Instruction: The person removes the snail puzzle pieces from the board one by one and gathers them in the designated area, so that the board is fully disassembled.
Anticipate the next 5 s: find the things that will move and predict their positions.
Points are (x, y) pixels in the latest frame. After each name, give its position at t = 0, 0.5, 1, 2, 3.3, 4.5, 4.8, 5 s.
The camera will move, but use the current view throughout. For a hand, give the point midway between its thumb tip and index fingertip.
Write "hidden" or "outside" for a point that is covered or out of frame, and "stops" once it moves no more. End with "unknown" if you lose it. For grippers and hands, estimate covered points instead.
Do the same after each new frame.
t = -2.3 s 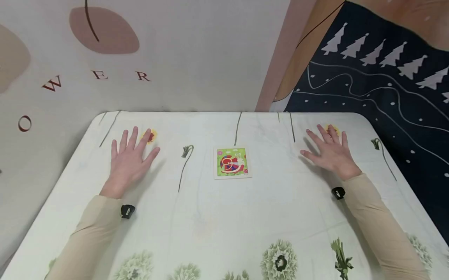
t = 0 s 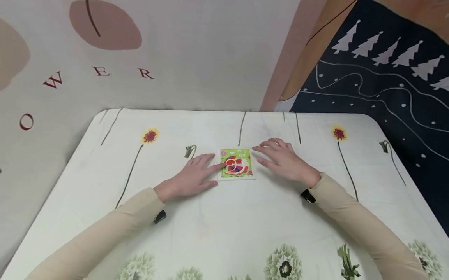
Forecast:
right hand: (250, 155) (242, 158) (227, 159) (218, 153) (221, 152) (219, 150) (222, 148) (225, 148)

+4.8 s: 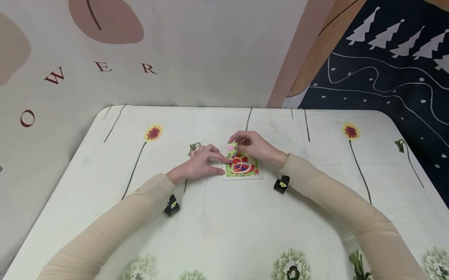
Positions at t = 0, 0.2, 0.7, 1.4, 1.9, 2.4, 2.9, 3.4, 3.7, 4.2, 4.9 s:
green corner puzzle piece with pink flower: (232, 148) (235, 148) (248, 145) (271, 143) (285, 144) (293, 142) (297, 142) stops
right hand: (227, 146) (230, 146) (244, 142) (268, 140) (282, 141) (289, 138) (295, 137) (295, 138) (297, 136) (288, 136) (268, 141)

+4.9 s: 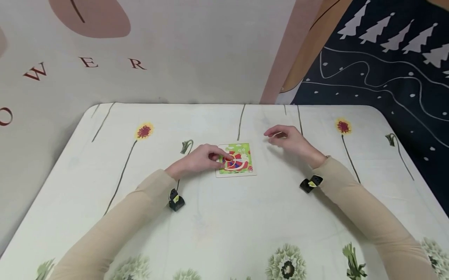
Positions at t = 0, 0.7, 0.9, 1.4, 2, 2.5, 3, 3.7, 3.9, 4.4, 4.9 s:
right hand: (262, 137) (241, 144) (236, 144) (229, 147) (226, 149) (227, 150) (228, 149) (229, 143) (229, 142) (230, 142) (234, 143)

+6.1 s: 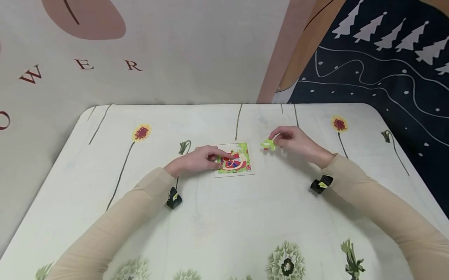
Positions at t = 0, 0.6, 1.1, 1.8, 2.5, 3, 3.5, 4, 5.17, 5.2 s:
green edge puzzle piece with red marks: (268, 145) (283, 141) (293, 138) (300, 136) stops
right hand: (266, 141) (282, 136) (291, 133) (297, 131) (299, 132) (298, 132) (299, 131) (291, 128) (255, 137) (254, 137)

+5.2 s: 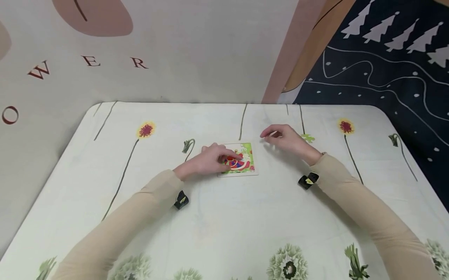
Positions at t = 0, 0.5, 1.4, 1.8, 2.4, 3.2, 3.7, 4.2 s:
green corner puzzle piece with white patches: (247, 147) (247, 147) (247, 148) (246, 148) (248, 146) (258, 143) (268, 142) (281, 142)
right hand: (258, 138) (243, 142) (240, 149) (240, 149) (243, 144) (253, 140) (264, 139) (277, 139)

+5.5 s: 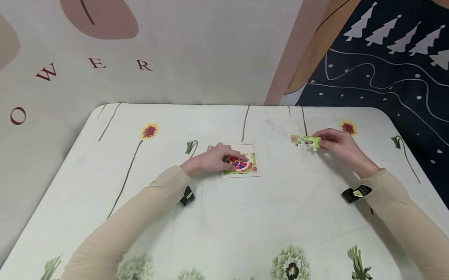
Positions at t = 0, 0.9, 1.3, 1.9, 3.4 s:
right hand: (310, 139) (319, 138) (319, 138) (319, 138) (291, 139)

